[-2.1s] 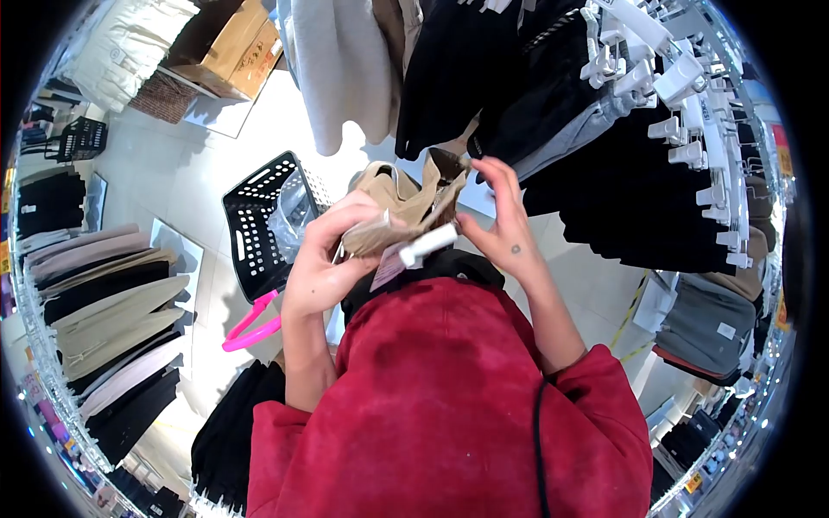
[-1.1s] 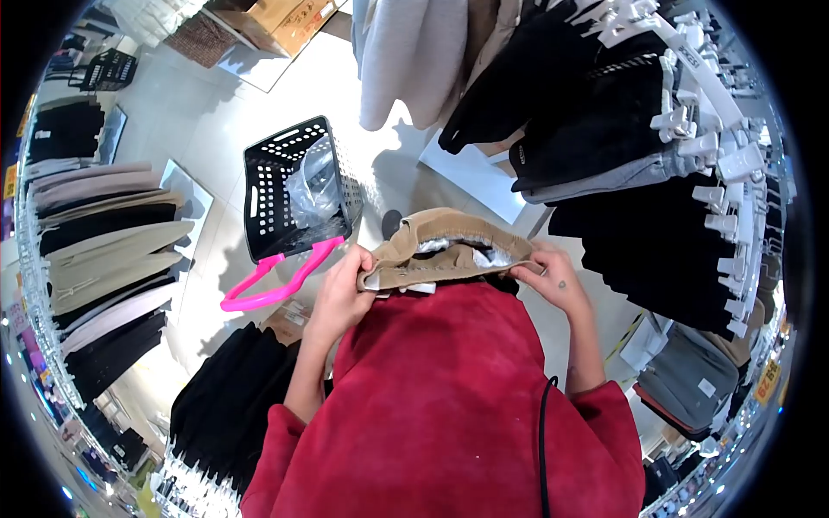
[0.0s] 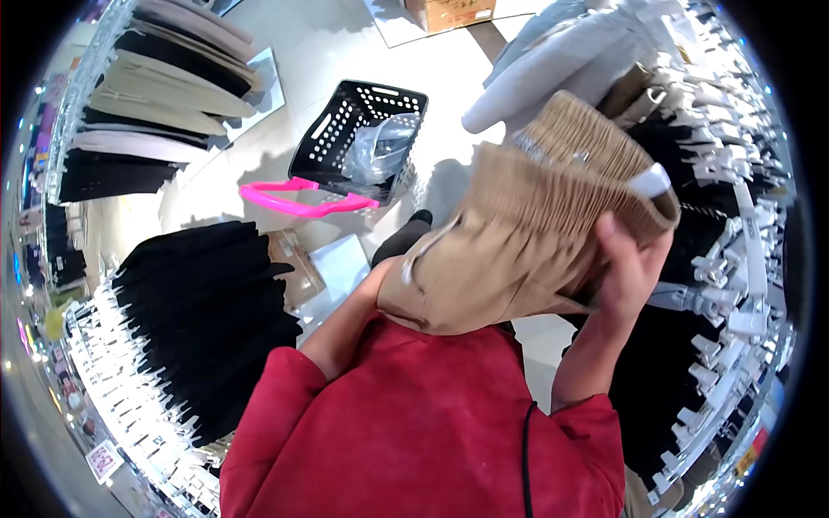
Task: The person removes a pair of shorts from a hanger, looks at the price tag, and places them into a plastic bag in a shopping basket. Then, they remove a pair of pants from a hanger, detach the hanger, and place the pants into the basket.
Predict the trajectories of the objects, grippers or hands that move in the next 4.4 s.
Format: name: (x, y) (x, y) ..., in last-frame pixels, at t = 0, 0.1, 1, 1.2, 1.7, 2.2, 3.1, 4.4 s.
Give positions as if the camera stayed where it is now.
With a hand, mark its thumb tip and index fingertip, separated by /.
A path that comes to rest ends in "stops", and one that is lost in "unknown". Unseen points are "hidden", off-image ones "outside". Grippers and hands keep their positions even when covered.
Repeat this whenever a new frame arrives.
tan khaki shorts: (525, 227) (515, 190) (330, 66) (342, 63) (366, 71) (341, 95) (336, 144) hidden
clear plastic bag: (380, 149) (380, 149) (380, 149) (380, 149) (380, 149) (346, 125) (342, 142) (371, 153)
black pants with tag: hidden hidden hidden hidden (352, 91) (352, 91) (352, 91) (387, 127)
left hand: (472, 257)/(482, 253) (445, 267)/(456, 263) (344, 88)/(374, 94) (330, 78)/(352, 96) (372, 148)/(370, 143) (345, 125)/(344, 121) (352, 136)/(346, 131) (403, 147)/(400, 143)
right hand: (601, 217)/(627, 177) (601, 154)/(624, 122) (385, 117)/(372, 96) (394, 93)/(397, 81) (427, 109)/(444, 96) (369, 101)/(378, 101) (341, 139)/(351, 137) (446, 180)/(446, 183)

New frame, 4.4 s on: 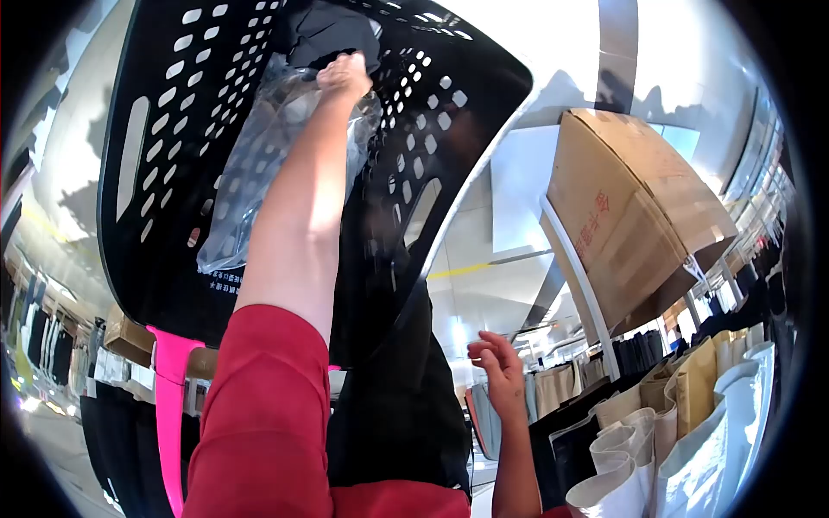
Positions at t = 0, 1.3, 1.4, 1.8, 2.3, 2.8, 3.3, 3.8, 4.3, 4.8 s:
black pants with tag: (330, 39) hidden outside outside outside outside outside outside outside outside
left hand: (368, 80)/(359, 62) outside outside outside outside outside outside outside outside outside
right hand: (484, 352)/(481, 335) outside outside outside outside outside outside outside outside outside

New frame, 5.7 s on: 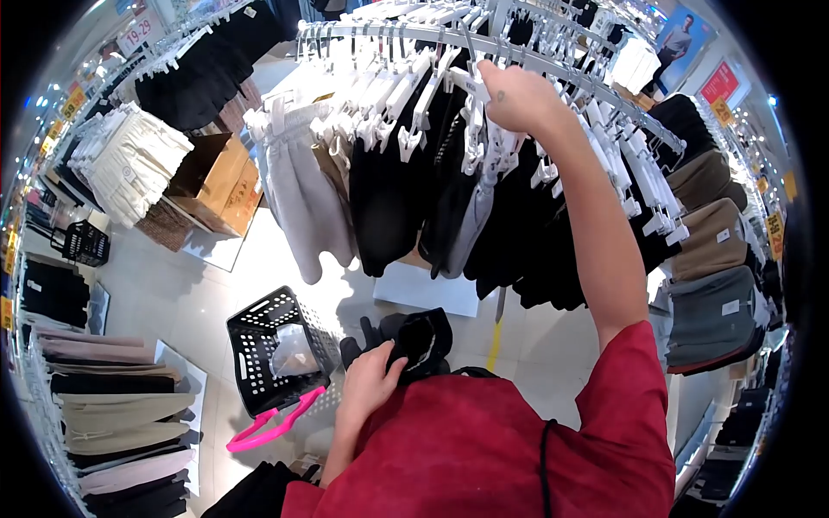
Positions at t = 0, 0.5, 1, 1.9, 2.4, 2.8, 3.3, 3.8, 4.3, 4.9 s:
black pants with tag: (412, 342) (414, 335) (424, 345) (454, 315) (492, 325) (485, 323) (471, 304) (432, 311) (457, 320) (459, 326)
white BOKESI clip hanger: (486, 93) (507, 98) (497, 122) (469, 340) (485, 341) (541, 326) (515, 327) (471, 325) (468, 352) (475, 346)
left hand: (405, 359)/(390, 357) (407, 354)/(392, 355) (408, 357)/(396, 356) (388, 308)/(393, 309) (469, 352)/(453, 335) (464, 368)/(463, 293) (441, 333)/(466, 285) (418, 322)/(422, 281) (443, 351)/(443, 293) (458, 360)/(453, 338)
right hand: (500, 102)/(492, 79) (535, 119)/(532, 99) (526, 162)/(526, 134) (514, 366)/(503, 355) (491, 353)/(487, 325) (589, 289)/(569, 276) (506, 346)/(493, 292) (453, 344)/(470, 322) (453, 368)/(466, 346) (463, 363)/(468, 340)

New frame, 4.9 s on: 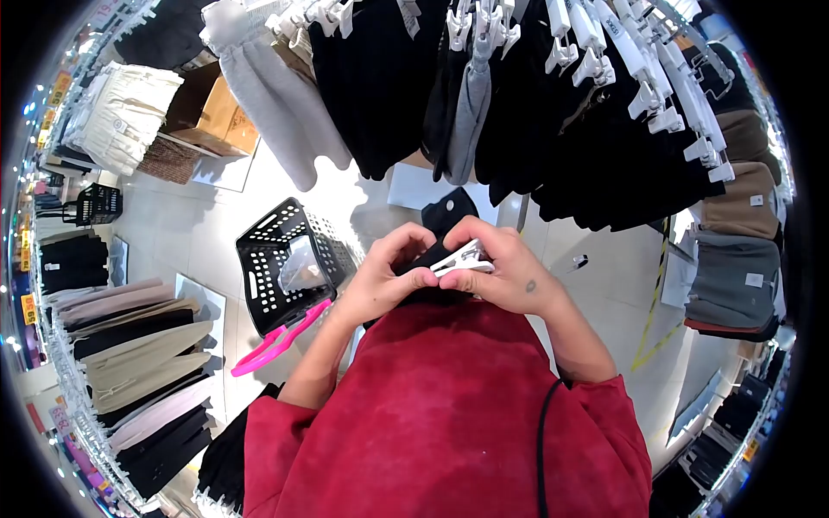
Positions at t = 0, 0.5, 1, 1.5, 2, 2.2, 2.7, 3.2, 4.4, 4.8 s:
black pants with tag: (443, 233) (409, 238) (423, 242) (440, 254) (420, 252) (407, 246) (421, 135) (415, 122) (342, 224) (353, 271)
white BOKESI clip hanger: (466, 260) (481, 240) (497, 247) (509, 239) (466, 238) (463, 233) (521, 216) (489, 229) (379, 226) (392, 241)
left hand: (440, 277)/(438, 249) (403, 244)/(392, 222) (424, 245)/(402, 230) (438, 258)/(423, 244) (424, 223)/(417, 209) (420, 202)/(415, 188) (440, 278)/(447, 275) (442, 183)/(470, 182) (353, 275)/(354, 272) (368, 264)/(382, 291)
right hand: (442, 283)/(455, 253) (489, 256)/(492, 229) (500, 252)/(495, 221) (511, 238)/(504, 204) (461, 244)/(463, 210) (448, 219)/(447, 198) (542, 72)/(514, 75) (562, 48)/(514, 55) (374, 134)/(379, 133) (426, 285)/(450, 314)

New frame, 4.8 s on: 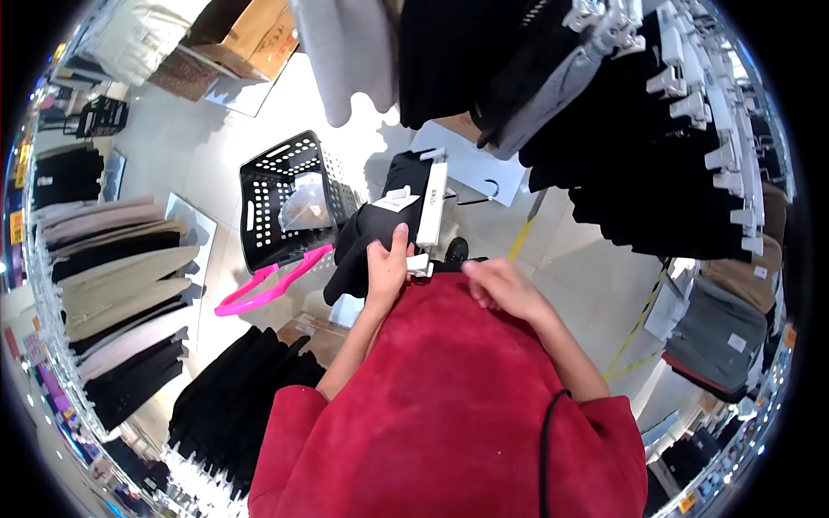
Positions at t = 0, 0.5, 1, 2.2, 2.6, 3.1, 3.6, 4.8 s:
black pants with tag: (382, 227) (409, 197) (418, 208) (422, 205) (414, 209) (398, 188) (416, 178) (499, 57)
white BOKESI clip hanger: (433, 203) (459, 189) (479, 191) (472, 188) (458, 203) (431, 157) (452, 145) outside
left hand: (401, 222)/(409, 255) (425, 210)/(431, 244) (424, 222)/(420, 235) (440, 242)/(416, 278) (431, 225)/(436, 266) (389, 214)/(400, 257) (398, 221)/(411, 274) (446, 255)/(451, 264)
right hand: (468, 264)/(483, 299) (441, 239)/(454, 274) (472, 248)/(484, 276) (476, 245)/(483, 278) (476, 216)/(450, 241) (467, 143)/(445, 147) (500, 92)/(496, 94) unknown

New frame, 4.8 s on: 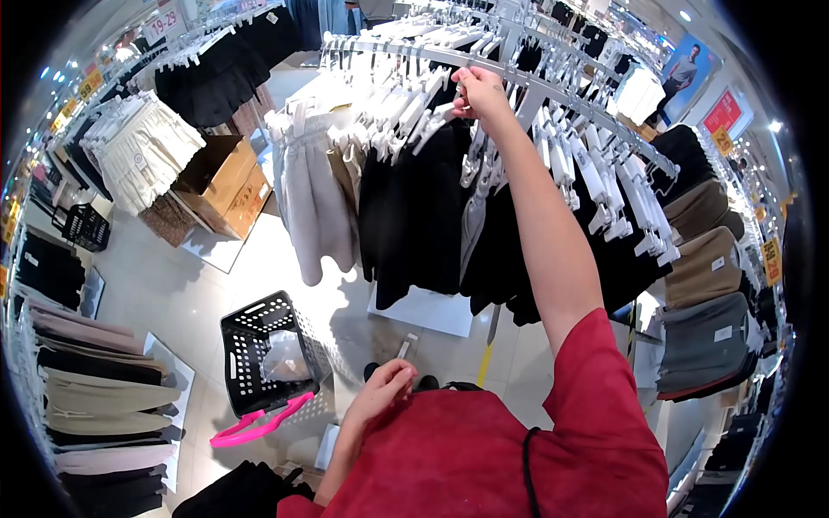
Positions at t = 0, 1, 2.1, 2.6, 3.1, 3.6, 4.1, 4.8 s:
tan khaki shorts: hidden hidden (299, 355) (299, 355) (292, 355) (283, 334) (290, 361) (290, 376)
clear plastic bag: (285, 357) (285, 357) (285, 357) (279, 343) (281, 347) (270, 331) (269, 335) (298, 360)
left hand: (409, 370)/(415, 377) (410, 218)/(397, 215) (268, 353)/(262, 354) (282, 363)/(274, 348) (276, 356)/(276, 360) (260, 320)/(263, 323) (269, 324)/(271, 326) (273, 362)/(281, 372)
right hand: (458, 70)/(451, 81) (469, 208)/(471, 199) (414, 380)/(411, 373) (399, 362)/(400, 365) (356, 336)/(356, 339) (281, 360)/(283, 358) (266, 357)/(264, 348) (266, 366)/(261, 365)

